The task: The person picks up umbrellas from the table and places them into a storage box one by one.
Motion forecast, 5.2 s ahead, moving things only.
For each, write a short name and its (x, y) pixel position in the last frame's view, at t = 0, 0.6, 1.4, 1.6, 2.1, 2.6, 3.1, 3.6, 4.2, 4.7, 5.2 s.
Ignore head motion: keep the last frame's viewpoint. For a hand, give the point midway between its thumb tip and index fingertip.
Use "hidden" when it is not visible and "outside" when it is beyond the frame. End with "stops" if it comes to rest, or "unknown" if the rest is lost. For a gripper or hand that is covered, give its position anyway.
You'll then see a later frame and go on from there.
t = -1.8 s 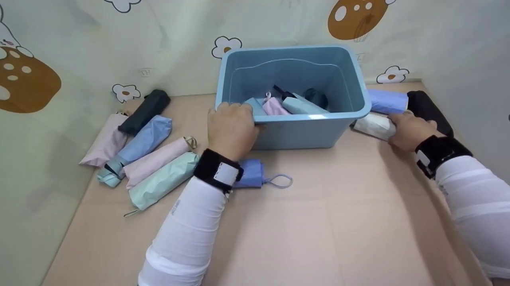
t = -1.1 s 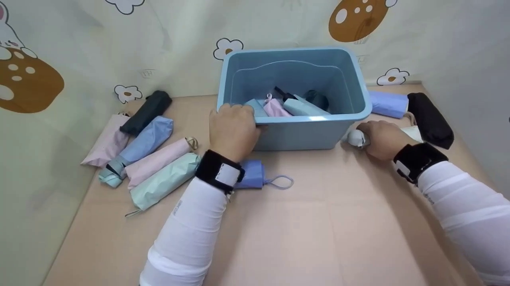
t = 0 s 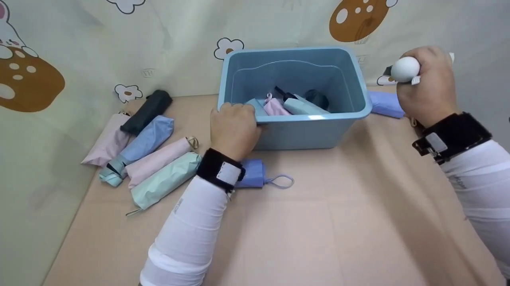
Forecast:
pale mint-white folded umbrella: (418, 67) (337, 56) (304, 95) (304, 95) (303, 96) (301, 99) (284, 99) (279, 98) stops
right hand: (402, 76) (327, 74) (301, 102) (302, 102) (299, 105) (301, 104) (302, 102) (302, 100) (335, 81) (368, 82) (379, 98)

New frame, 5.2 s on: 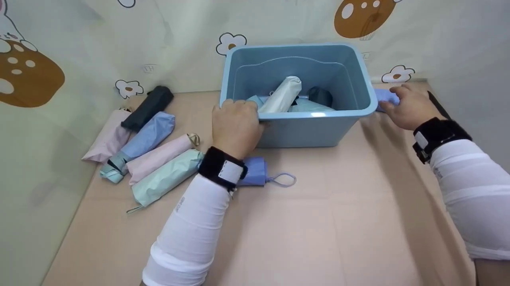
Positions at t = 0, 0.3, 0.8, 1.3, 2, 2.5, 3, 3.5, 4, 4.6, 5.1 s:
blue folded umbrella with cream handle: (388, 98) (388, 99) (393, 99) (392, 98) (386, 98) (383, 97) (382, 106) (388, 83) (370, 47) (325, 61) (328, 61)
right hand: (384, 96) (384, 100) (380, 112) (381, 108) (374, 105) (375, 103) (368, 107) (388, 84) (367, 49) (332, 65) (329, 70)

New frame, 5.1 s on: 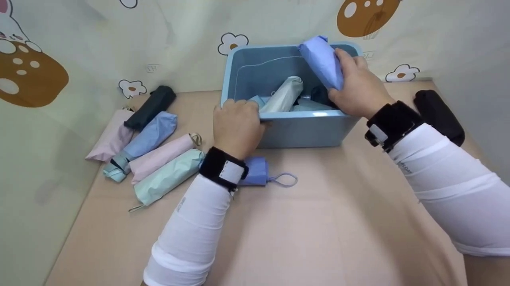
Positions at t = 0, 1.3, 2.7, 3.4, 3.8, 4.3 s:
blue folded umbrella with cream handle: (325, 65) (322, 76) (319, 95) stops
right hand: (331, 70) (325, 79) (316, 92) (317, 90) stops

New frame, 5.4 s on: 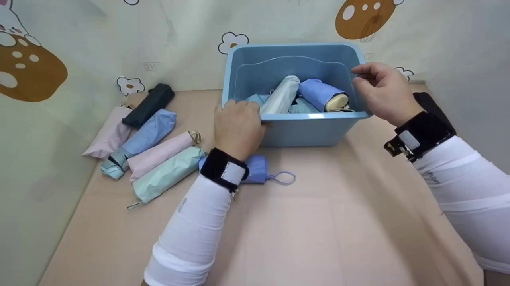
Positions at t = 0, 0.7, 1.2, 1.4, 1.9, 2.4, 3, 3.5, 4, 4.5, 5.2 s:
black folded umbrella: (432, 107) (432, 107) (432, 107) (432, 107) (433, 116) (432, 116) (431, 114) (428, 113) (415, 73) (375, 56) (350, 56)
right hand: (351, 77) (382, 78) (401, 82) (403, 84) (421, 98) (424, 121) (420, 116) (429, 113) (417, 73) (375, 60) (352, 62)

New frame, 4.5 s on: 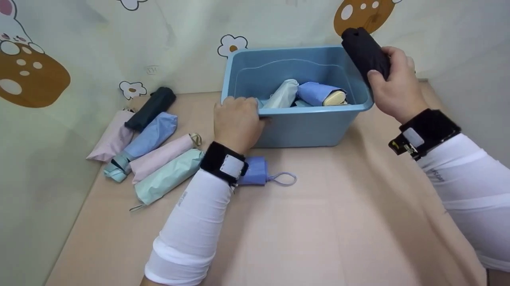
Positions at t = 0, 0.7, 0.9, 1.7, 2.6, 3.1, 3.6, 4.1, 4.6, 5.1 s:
black folded umbrella: (368, 57) (345, 57) (332, 62) (317, 81) (311, 95) (311, 96) (315, 96) stops
right hand: (374, 60) (350, 62) (339, 66) (321, 79) (314, 88) (319, 95) (329, 83) (343, 77) (352, 78) (354, 80)

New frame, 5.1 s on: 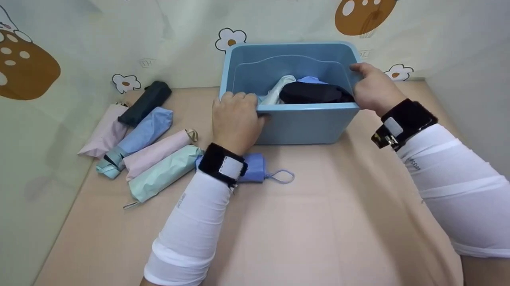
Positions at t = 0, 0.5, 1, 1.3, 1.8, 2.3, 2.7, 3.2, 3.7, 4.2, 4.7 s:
periwinkle folded umbrella with blue loop strap: (246, 168) (246, 168) (246, 168) (233, 168) (235, 167) (239, 142) (252, 99) (268, 79) (272, 83) (270, 84) (271, 94)
left hand: (258, 114) (260, 113) (235, 126) (236, 165) (238, 170) (247, 145) (250, 100) (259, 77) (265, 82) (266, 85) (263, 88)

